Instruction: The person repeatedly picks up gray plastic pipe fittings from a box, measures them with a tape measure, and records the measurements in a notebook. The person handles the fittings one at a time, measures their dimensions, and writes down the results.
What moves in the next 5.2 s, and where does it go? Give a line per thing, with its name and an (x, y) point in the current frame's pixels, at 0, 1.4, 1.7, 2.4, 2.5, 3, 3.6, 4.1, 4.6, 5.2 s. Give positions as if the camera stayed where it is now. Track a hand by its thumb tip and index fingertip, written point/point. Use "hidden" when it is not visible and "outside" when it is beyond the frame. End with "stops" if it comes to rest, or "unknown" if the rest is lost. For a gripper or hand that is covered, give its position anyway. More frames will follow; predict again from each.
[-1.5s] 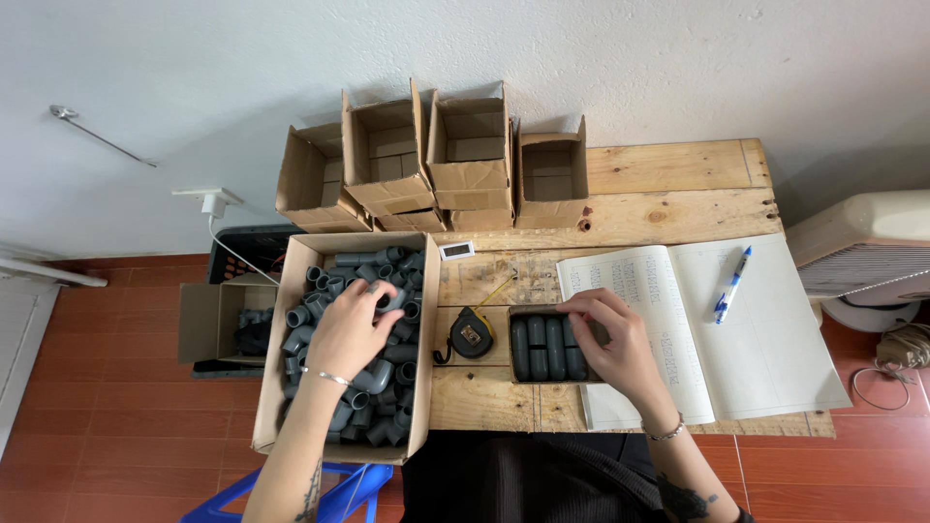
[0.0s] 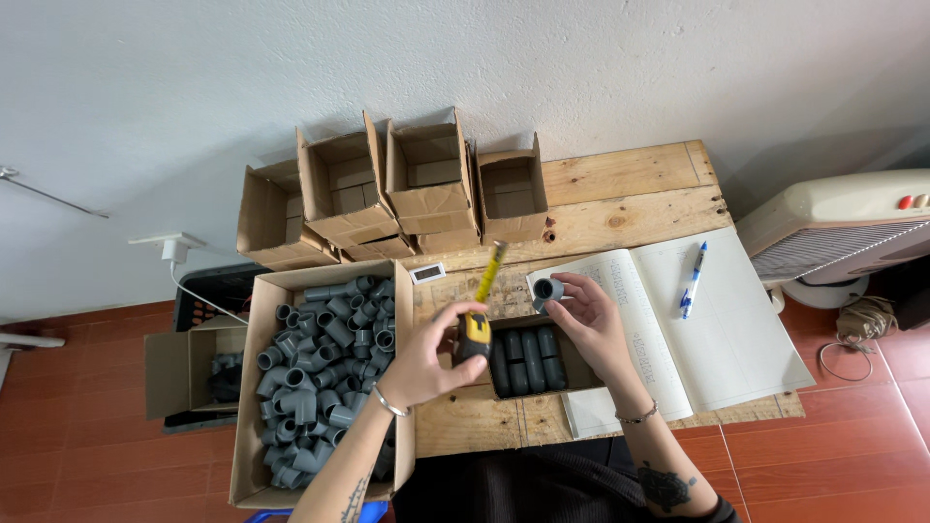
yellow and black tape measure: (472, 338) (492, 366) stops
left hand: (485, 367)/(485, 313) (497, 395)/(507, 336) (498, 396)/(508, 336) (499, 397)/(507, 336) (499, 395)/(508, 334) (501, 402)/(511, 339) stops
right hand: (546, 303)/(553, 276) (544, 308)/(544, 281) (544, 308)/(544, 282) (545, 309)/(545, 281) (544, 309)/(543, 280) (554, 302)/(544, 287) (555, 301)/(543, 288) (555, 302)/(543, 288) (555, 303)/(541, 288) (570, 296)/(552, 286)

